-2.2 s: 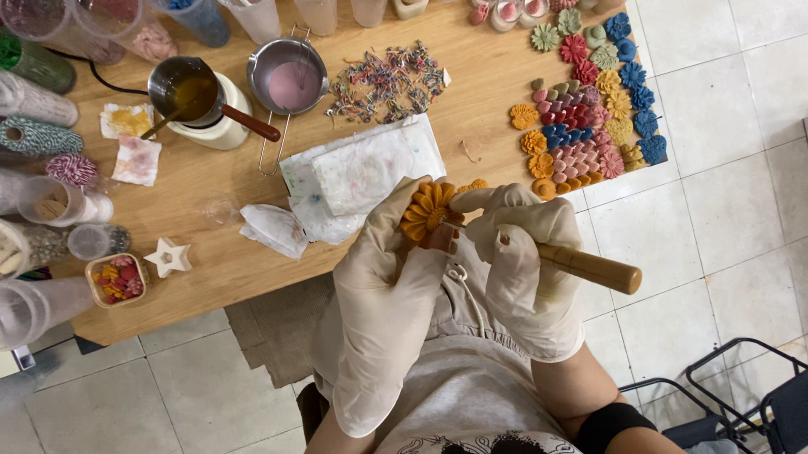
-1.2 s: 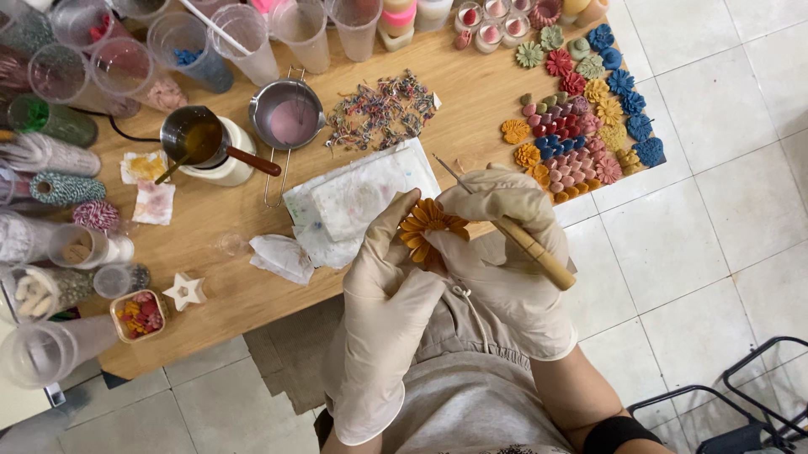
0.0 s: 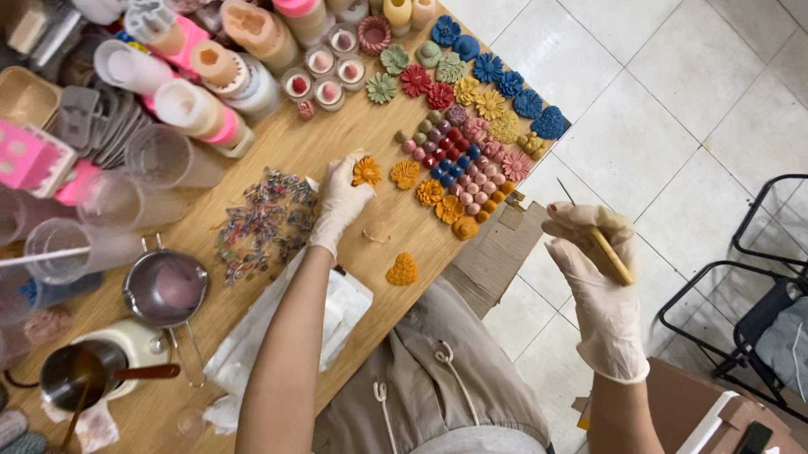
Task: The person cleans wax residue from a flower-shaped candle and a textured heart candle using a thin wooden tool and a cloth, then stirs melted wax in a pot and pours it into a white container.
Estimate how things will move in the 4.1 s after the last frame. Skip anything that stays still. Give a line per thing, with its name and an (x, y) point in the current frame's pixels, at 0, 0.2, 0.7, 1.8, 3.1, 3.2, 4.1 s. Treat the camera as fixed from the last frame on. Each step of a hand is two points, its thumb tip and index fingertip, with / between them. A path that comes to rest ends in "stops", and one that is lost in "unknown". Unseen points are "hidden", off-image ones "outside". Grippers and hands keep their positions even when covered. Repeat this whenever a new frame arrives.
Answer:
orange flower candle: (365, 172) (377, 164) (386, 147) (375, 134) stops
wooden-handled awl: (597, 235) (601, 226) (592, 207) (314, 181) (284, 195) (290, 185) (295, 212)
left hand: (371, 185)/(365, 155) (373, 177)/(375, 145) (385, 159)/(376, 118) (245, 250)/(245, 240) (259, 239)/(255, 243) (251, 234)/(253, 238) (288, 273)/(293, 273)
right hand: (548, 247)/(576, 217) (556, 236)/(584, 210) (551, 215)/(578, 191) (296, 186)/(303, 182) (276, 206)/(279, 204) (277, 196)/(282, 195) (284, 269)/(292, 237)

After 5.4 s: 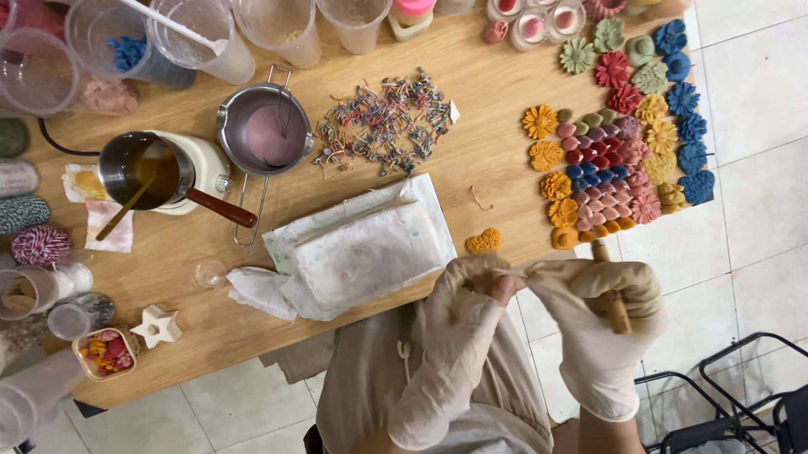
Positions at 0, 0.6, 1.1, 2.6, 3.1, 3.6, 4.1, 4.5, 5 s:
wooden-handled awl: (603, 265) (681, 264) (626, 187) (719, 304) (764, 365) (749, 355) (717, 324) (707, 329) outside
textured orange heart candle: (482, 241) (482, 241) (482, 241) hidden hidden hidden hidden (484, 225) (547, 425)
short white wick: hidden hidden hidden (635, 310) (668, 354) (662, 344) (638, 315) (629, 322) outside
left hand: (510, 284)/(500, 266) (397, 123)/(403, 110) (365, 113)/(380, 73) (477, 248)/(493, 217) (475, 226)/(477, 206) (478, 227)/(485, 204) (477, 215)/(477, 195) (488, 233)/(487, 211) outside/(530, 377)
right hand: (543, 282)/(581, 295) (625, 260)/(652, 273) (571, 207)/(602, 207) (679, 313)/(710, 322) (723, 361)/(754, 374) (715, 350)/(736, 368) (684, 318)/(709, 335) (676, 323)/(696, 338) outside

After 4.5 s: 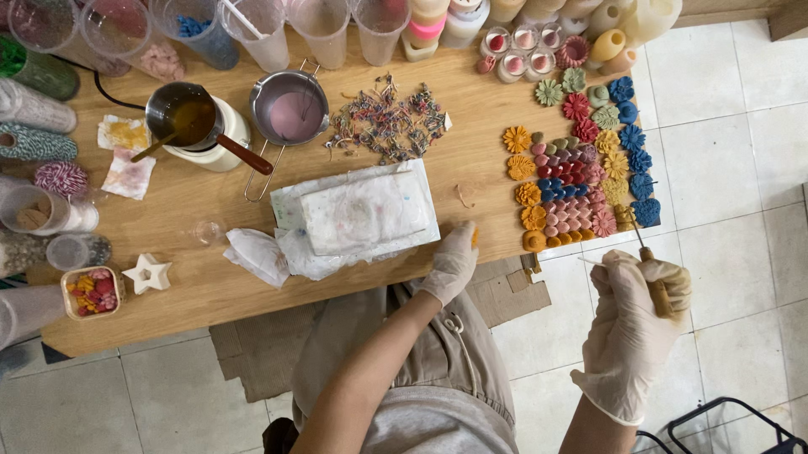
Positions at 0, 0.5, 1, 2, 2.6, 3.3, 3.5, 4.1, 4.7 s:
wooden-handled awl: (649, 260) (676, 390) outside (634, 392) (636, 379) (664, 385) (611, 392) (622, 385) (627, 394)
textured orange heart candle: (473, 236) (514, 296) (508, 359) (495, 352) (501, 353) (488, 326) (488, 319) (479, 323) (483, 345)
short white wick: (590, 262) (545, 352) (517, 388) (505, 378) (511, 379) (495, 346) (492, 337) (505, 354) (507, 363)
left hand: (477, 244)/(476, 223) (516, 344)/(506, 260) (516, 418)/(503, 339) (511, 401)/(498, 338) (516, 405)/(506, 342) (501, 374)/(486, 308) (495, 365)/(477, 302) (490, 368)/(472, 319) (486, 377)/(483, 352)
right hand: (625, 258)/(642, 270) (596, 381)/(633, 403) (517, 425)/outside (746, 400)/(657, 386) (742, 382)/(669, 373) (653, 394)/(661, 383) (537, 372)/(567, 369) (523, 376)/(605, 400) (527, 377)/(620, 418)

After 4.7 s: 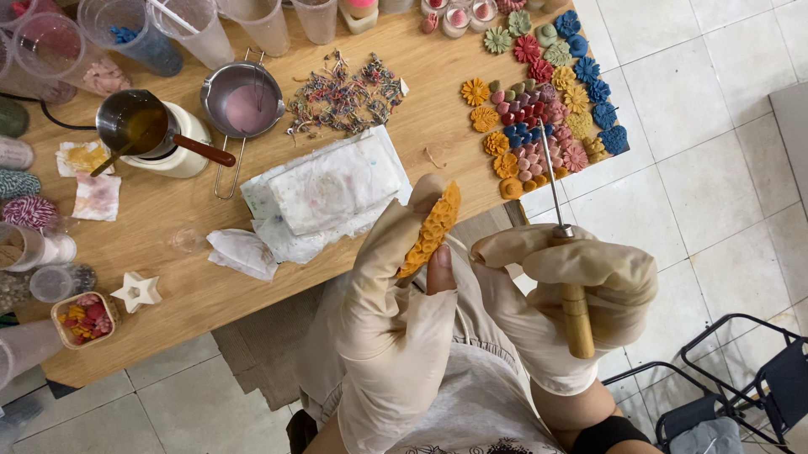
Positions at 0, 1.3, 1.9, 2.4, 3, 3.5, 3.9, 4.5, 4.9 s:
wooden-handled awl: (564, 240) (551, 235) (546, 233) (550, 232) (545, 231) (649, 235) (593, 251) stops
textured orange heart candle: (431, 230) (453, 234) (462, 226) (450, 232) (452, 235) (451, 234) (463, 241) (470, 245) (471, 245)
short white wick: (458, 245) (464, 261) (462, 264) hidden hidden (475, 267) (481, 272) stops
left hand: (441, 260)/(422, 222) (456, 268)/(441, 234) (454, 273)/(447, 238) (453, 271)/(440, 223) (450, 268)/(438, 226) (454, 270)/(445, 229) (462, 280)/(453, 234) (469, 283)/(461, 240) (470, 282)/(459, 240)
right hand: (480, 255)/(561, 262) (481, 254)/(549, 253) (478, 254)/(545, 255) (472, 257)/(549, 248) (474, 250)/(552, 247) (701, 239)/(652, 229) (661, 233)/(602, 240) stops

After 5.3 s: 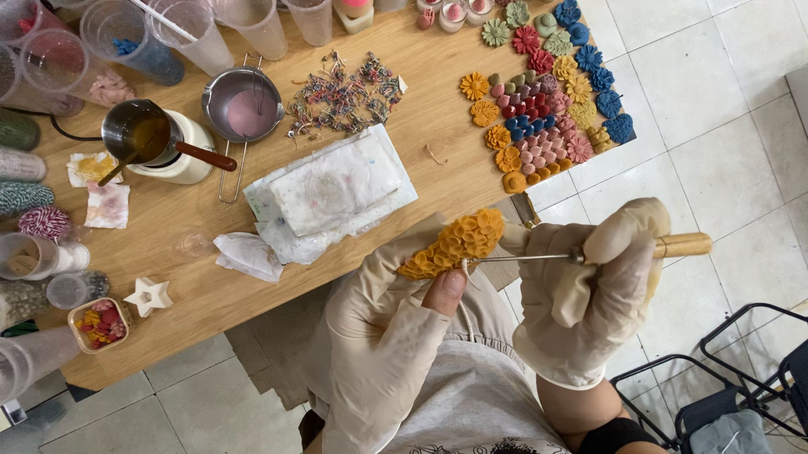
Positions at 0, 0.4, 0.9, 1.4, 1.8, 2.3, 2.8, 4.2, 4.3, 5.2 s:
wooden-handled awl: (588, 253) (591, 277) (597, 320) (618, 300) (518, 241) (686, 236) (741, 185) (441, 93) (431, 115) (369, 108)
textured orange heart candle: (456, 245) (455, 245) (450, 245) (425, 216) (435, 217) (460, 201) (452, 101) (429, 66) stops
short white wick: (466, 267) (468, 264) (463, 257) (459, 232) (457, 217) (454, 202) hidden hidden hidden hidden
steel melting pot with pink wax: (242, 103) (242, 103) (242, 103) (242, 103) (242, 103) (242, 103) (242, 103) (242, 103) (242, 103) (207, 125)
steel saucepan with wooden handle: (136, 132) (136, 132) (136, 132) (136, 132) (136, 132) (136, 132) (136, 132) (136, 132) (136, 132) (122, 153)
left hand: (457, 283)/(446, 236) (460, 286)/(449, 238) (453, 277)/(446, 234) (426, 233)/(422, 212) (436, 247)/(435, 221) (436, 203)/(453, 197) (441, 106)/(446, 98) (327, 93)/(330, 95) (325, 107)/(315, 93) (216, 178)/(229, 173)
right hand: (651, 231)/(599, 247) (659, 271)/(603, 288) (634, 319)/(578, 321) (573, 303)/(569, 301) (452, 254)/(513, 226) (597, 228)/(698, 204) (698, 172)/(746, 174) (438, 109)/(431, 99) (417, 133)/(415, 113) (256, 130)/(263, 112)

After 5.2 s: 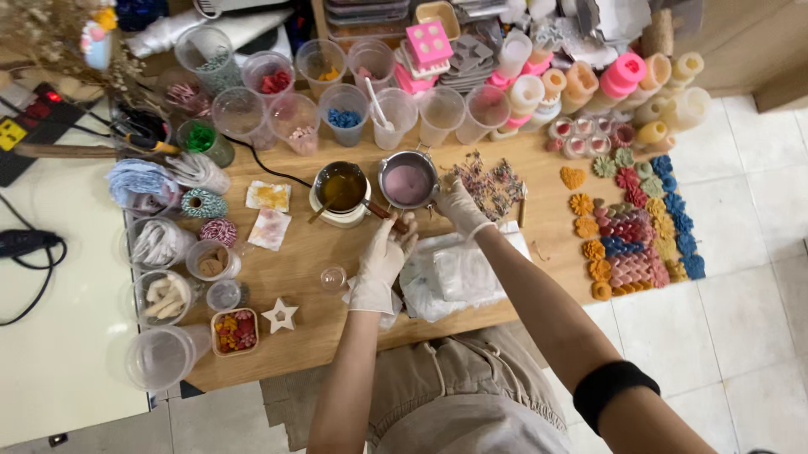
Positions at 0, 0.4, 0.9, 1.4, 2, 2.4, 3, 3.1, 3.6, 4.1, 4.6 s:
steel melting pot with pink wax: (408, 180) (410, 183) (487, 200) (482, 229) (478, 234) (485, 235) (488, 237) stops
small wire whisk: hidden hidden (497, 193) (493, 220) (489, 231) (495, 233) (491, 236) (490, 237) (489, 241) (494, 221) (499, 223)
left hand: (389, 220)/(395, 217) (364, 251)/(364, 247) (457, 271)/(441, 249) (475, 281)/(483, 286) (479, 265)/(487, 293) (486, 265)/(486, 295) (490, 271)/(494, 296) (490, 271)/(495, 295) (491, 270)/(497, 295) (483, 267)/(482, 295) (483, 268)/(480, 295)
right hand: (426, 188)/(433, 174) (427, 190)/(428, 189) (516, 212)/(514, 204) (496, 207)/(502, 188) (492, 197)/(504, 206) (493, 203)/(508, 219) (492, 222)/(507, 234) (491, 226)/(505, 237) (490, 229)/(503, 240) (490, 227)/(506, 175) (504, 210)/(501, 191)

